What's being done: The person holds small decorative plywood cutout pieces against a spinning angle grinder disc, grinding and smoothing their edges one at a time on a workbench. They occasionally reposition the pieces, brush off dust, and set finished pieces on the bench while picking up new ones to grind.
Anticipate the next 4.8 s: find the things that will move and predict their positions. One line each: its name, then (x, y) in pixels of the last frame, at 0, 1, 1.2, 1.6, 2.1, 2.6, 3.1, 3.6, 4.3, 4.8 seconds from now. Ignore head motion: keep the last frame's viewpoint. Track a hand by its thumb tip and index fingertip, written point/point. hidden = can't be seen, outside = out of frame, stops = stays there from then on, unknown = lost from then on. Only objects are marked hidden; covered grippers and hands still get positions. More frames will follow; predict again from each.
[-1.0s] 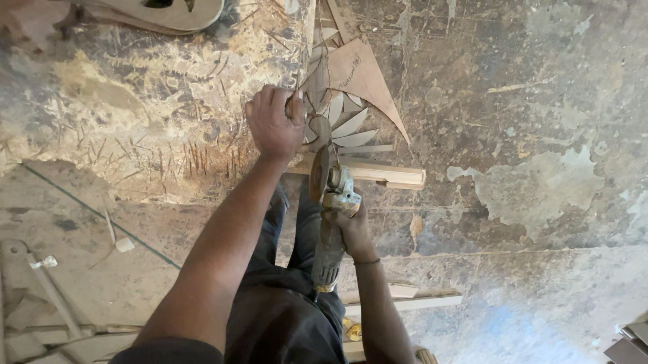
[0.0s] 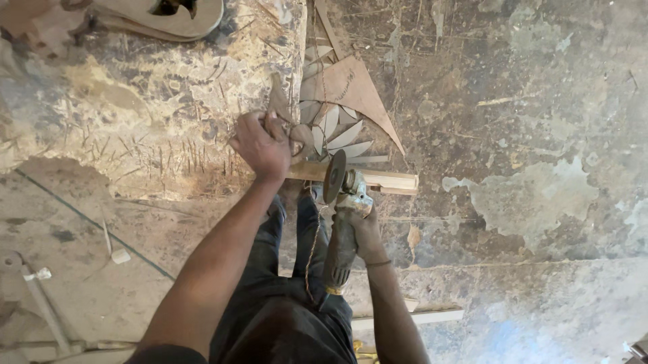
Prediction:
angle grinder: (345, 218) (357, 195) (346, 205) (350, 207) (359, 185) (339, 215) (354, 187) (338, 211) (360, 177) (343, 210)
left hand: (273, 113)/(268, 118) (284, 100)/(279, 78) (282, 99)/(278, 80) (288, 106)/(279, 88) (285, 107)/(280, 102) (280, 103)/(270, 100) (291, 109)/(269, 108) (282, 109)/(262, 107) (301, 118)/(287, 106) (298, 115)/(283, 105)
right hand: (342, 214)/(345, 200) (350, 190)/(356, 164) (339, 202)/(346, 177) (346, 201)/(348, 184) (352, 183)/(359, 154) (335, 212)/(343, 187) (349, 183)/(352, 164) (334, 207)/(341, 185) (352, 175)/(356, 154) (339, 202)/(345, 181)

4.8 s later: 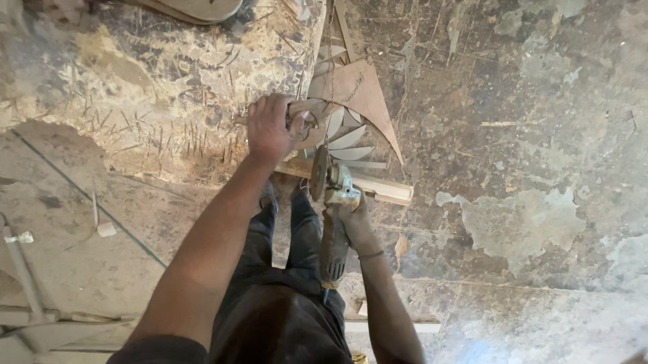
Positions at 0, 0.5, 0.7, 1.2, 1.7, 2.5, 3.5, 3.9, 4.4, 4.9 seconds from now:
angle grinder: (336, 212) (361, 176) (353, 191) (348, 207) (364, 164) (347, 202) (339, 209) (341, 185) (335, 205) (334, 199)
left hand: (304, 114)/(291, 101) (303, 115)/(289, 100) (302, 115)/(289, 100) (287, 115)/(276, 103) (295, 112)/(286, 101) (296, 112)/(291, 102) (291, 107)/(286, 93) (286, 104)/(292, 86) (294, 100)/(288, 87) (296, 94)/(286, 90)
right hand: (334, 204)/(342, 185) (350, 174)/(360, 145) (347, 185)/(356, 159) (342, 202)/(347, 185) (352, 164)/(359, 128) (344, 193)/(348, 177) (333, 201)/(342, 178) (336, 182)/(344, 161) (335, 196)/(340, 178) (329, 193)/(337, 175)

